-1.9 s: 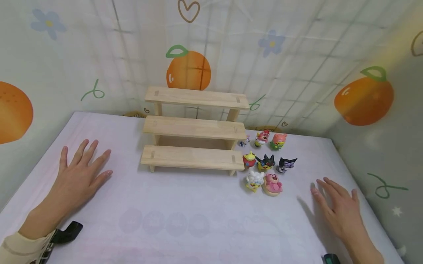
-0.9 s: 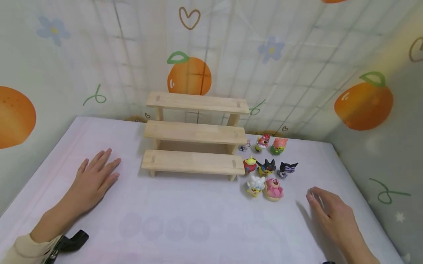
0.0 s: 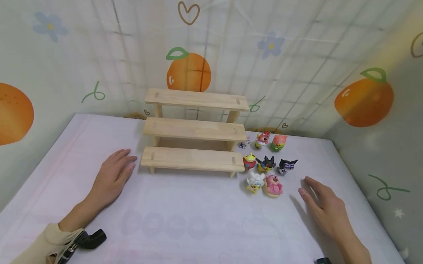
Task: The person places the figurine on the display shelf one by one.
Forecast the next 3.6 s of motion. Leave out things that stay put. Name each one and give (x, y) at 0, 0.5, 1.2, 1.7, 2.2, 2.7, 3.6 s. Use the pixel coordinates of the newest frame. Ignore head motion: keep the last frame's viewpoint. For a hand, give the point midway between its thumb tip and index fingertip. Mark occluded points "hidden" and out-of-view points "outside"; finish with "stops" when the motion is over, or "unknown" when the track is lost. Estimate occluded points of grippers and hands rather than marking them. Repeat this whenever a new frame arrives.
black and purple Kuromi figurine: (286, 166) (286, 166) (287, 166) (289, 167) (292, 168) (298, 158) (265, 139)
left hand: (152, 161) (157, 158) (163, 156) stops
right hand: (312, 182) (304, 171) (294, 165) (293, 166) (296, 165) (302, 159) (272, 141)

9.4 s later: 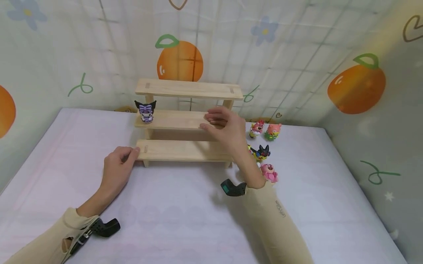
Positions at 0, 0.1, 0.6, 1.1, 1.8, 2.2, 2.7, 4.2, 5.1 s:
pink-hooded green and yellow figurine: (273, 131) (273, 131) (273, 131) (273, 131) (273, 131) (273, 131) (273, 131) (259, 116) (246, 117)
right hand: (218, 119) (223, 119) (255, 120) (313, 120) (298, 124) (289, 127) (286, 130) (272, 117) (259, 117)

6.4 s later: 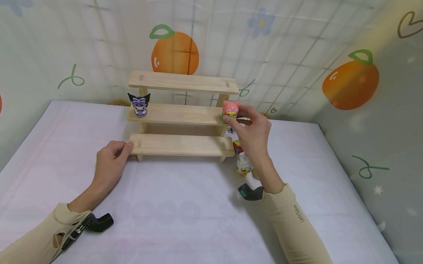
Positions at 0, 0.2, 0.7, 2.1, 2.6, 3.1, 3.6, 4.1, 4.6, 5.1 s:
pink-hooded green and yellow figurine: (230, 111) (231, 111) (227, 111) (174, 106) (167, 105) stops
right hand: (242, 112) (242, 113) (240, 115) (191, 110) (184, 110) (191, 114) (213, 117) (253, 125) (287, 133) (292, 137)

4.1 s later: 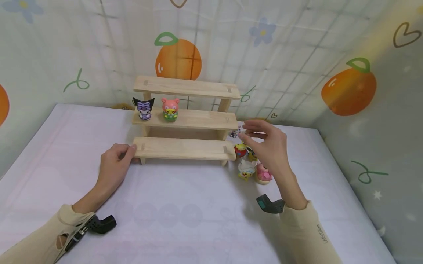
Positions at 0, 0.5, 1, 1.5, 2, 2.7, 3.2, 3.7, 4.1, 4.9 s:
pink bear figurine on cream base: (264, 174) (264, 174) (264, 174) (264, 174) (264, 174) (263, 173) (263, 175) (266, 175) (269, 173) (273, 167)
right hand: (254, 129) (287, 137) (292, 142) (291, 153) (287, 167) (274, 170) (272, 171) (274, 172) (279, 170) (284, 165)

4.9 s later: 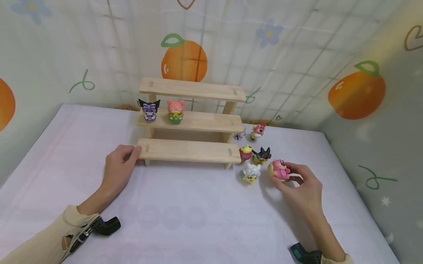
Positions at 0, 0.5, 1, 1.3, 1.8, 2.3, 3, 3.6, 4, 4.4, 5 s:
pink bear figurine on cream base: (279, 171) (278, 160) (260, 146) (254, 137) (232, 125) (223, 122) (203, 118) (200, 117) stops
right hand: (289, 168) (287, 158) (271, 145) (265, 137) (247, 128) (238, 126) (220, 122) (217, 122) (218, 123) (228, 126) (263, 130)

